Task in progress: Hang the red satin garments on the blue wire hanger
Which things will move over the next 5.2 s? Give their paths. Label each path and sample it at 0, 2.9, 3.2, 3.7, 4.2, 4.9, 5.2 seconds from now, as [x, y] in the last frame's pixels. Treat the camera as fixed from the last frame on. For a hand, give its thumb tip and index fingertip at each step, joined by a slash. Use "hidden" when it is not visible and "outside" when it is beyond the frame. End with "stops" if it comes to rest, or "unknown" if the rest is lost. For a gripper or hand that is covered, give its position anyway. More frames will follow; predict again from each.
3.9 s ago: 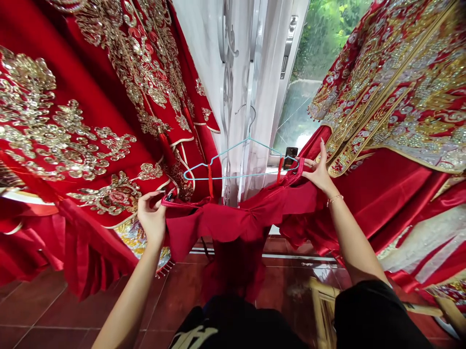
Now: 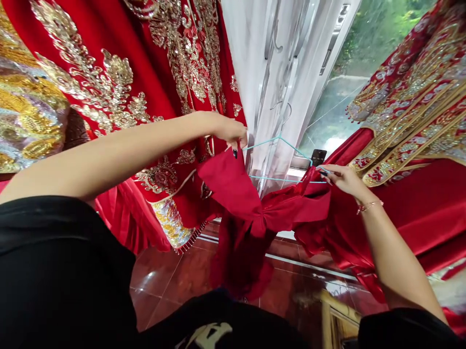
red satin dress: [251, 223] [255, 213] [253, 212] [247, 212] [246, 214] [252, 217] [253, 211]
left hand: [237, 132]/[239, 129] [254, 242]/[259, 248] [244, 159]/[242, 132] [227, 158]/[234, 138] [230, 154]/[235, 141] [231, 156]/[234, 143] [219, 145]/[222, 132]
right hand: [321, 173]/[314, 171] [292, 228]/[289, 215] [294, 169]/[313, 148] [306, 174]/[304, 161] [308, 174]/[309, 166] [312, 176]/[313, 172] [322, 171]/[317, 169]

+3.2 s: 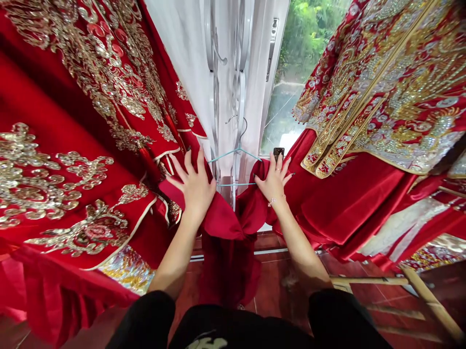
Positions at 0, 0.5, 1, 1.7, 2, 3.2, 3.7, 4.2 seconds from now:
red satin dress: [232, 235] [225, 234] [224, 236] [231, 237] [231, 230] [229, 290] [230, 291] [234, 292]
left hand: [210, 180]/[201, 151] [190, 180]/[193, 156] [193, 174]/[196, 158] [195, 176]/[195, 161] [177, 167]/[178, 150] unknown
right hand: [261, 177]/[274, 155] [272, 179]/[269, 167] [274, 179]/[274, 171] [278, 182]/[278, 177] [285, 174]/[281, 173] [273, 296]/[266, 289] [262, 302]/[256, 302] [265, 262]/[261, 267]

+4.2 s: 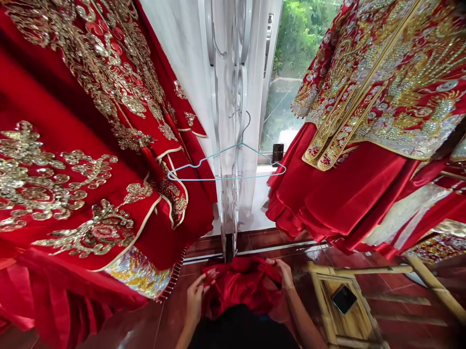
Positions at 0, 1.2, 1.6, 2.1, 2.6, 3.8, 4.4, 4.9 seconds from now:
red satin dress: [242, 287] [227, 257] [222, 248] [228, 253] [236, 249] [234, 249] [237, 240] [235, 238]
left hand: [206, 281]/[213, 276] [176, 209]/[177, 197] [172, 174]/[174, 167] [175, 160]/[185, 160] [206, 243]/[203, 249] [170, 215]/[163, 219] [177, 199]/[165, 196] [190, 177]/[191, 182]
right hand: [271, 256]/[267, 261] [281, 183]/[275, 183] [287, 181]/[279, 181] [280, 183]/[272, 182] [280, 208]/[279, 200] [291, 202]/[310, 187] [295, 170]/[316, 149] [283, 167]/[287, 137]

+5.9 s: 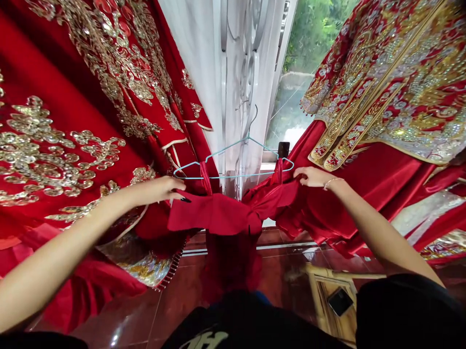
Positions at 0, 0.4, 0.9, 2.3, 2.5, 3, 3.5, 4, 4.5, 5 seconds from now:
left hand: [185, 194]/[177, 199] [190, 144]/[181, 146] [199, 150]/[214, 138] [212, 220]/[224, 212] unknown
right hand: [301, 179]/[293, 178] [288, 167]/[280, 164] [283, 174]/[283, 171] [310, 186]/[321, 166] unknown

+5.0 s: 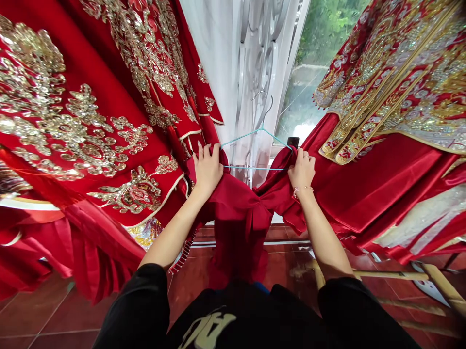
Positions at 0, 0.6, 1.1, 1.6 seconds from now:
left hand: [217, 164]/[219, 146] [214, 162]/[218, 142] [200, 145]/[212, 142] [199, 148]/[207, 152]
right hand: [294, 167]/[293, 153] [301, 169]/[296, 160] [299, 157]/[301, 159] [304, 162]/[304, 165]

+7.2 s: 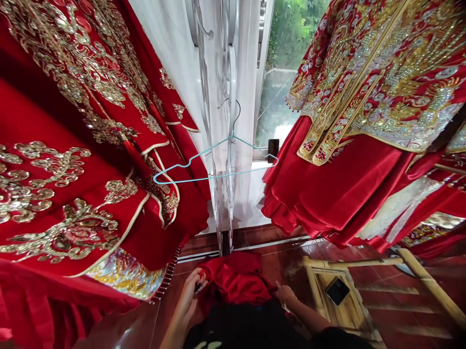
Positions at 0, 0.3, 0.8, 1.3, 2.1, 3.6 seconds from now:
red satin dress: [236, 279] [240, 276] [237, 258] [235, 239] [224, 237] [225, 205]
blue wire hanger: [224, 159] [224, 159] [224, 159] [224, 159] [235, 165] [248, 165]
left hand: [205, 276]/[200, 280] [207, 269]/[207, 261] [209, 260]/[214, 250] [157, 231]/[153, 209] [156, 177]/[170, 164] [186, 165]/[189, 173]

